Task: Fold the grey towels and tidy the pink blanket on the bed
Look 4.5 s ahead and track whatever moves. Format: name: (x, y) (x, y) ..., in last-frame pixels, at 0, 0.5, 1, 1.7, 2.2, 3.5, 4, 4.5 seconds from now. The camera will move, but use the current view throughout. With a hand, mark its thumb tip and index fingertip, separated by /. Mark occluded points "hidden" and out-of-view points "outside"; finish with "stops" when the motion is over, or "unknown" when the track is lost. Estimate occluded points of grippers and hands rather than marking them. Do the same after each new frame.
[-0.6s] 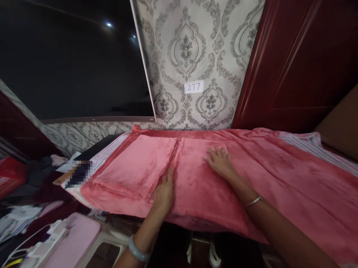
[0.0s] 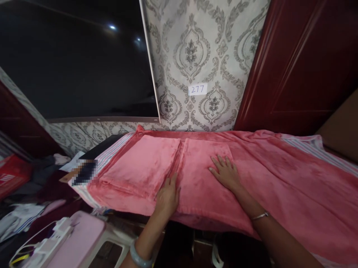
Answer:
folded pink fleece blanket: (156, 167) (156, 167) (156, 167) (148, 167) (145, 168) (147, 170) stops
left hand: (175, 187)/(175, 173) (162, 185)/(162, 172) (157, 193)/(160, 180) (155, 197)/(159, 205) (124, 186)/(126, 183) (107, 174)/(107, 187) (103, 180)/(99, 185) (153, 193)/(156, 181)
right hand: (209, 168)/(211, 158) (210, 168)/(211, 158) (210, 168)/(211, 158) (162, 169)/(170, 160) (161, 171)/(160, 172) (144, 136)/(148, 138) (149, 140)/(151, 142) (166, 143)/(171, 143)

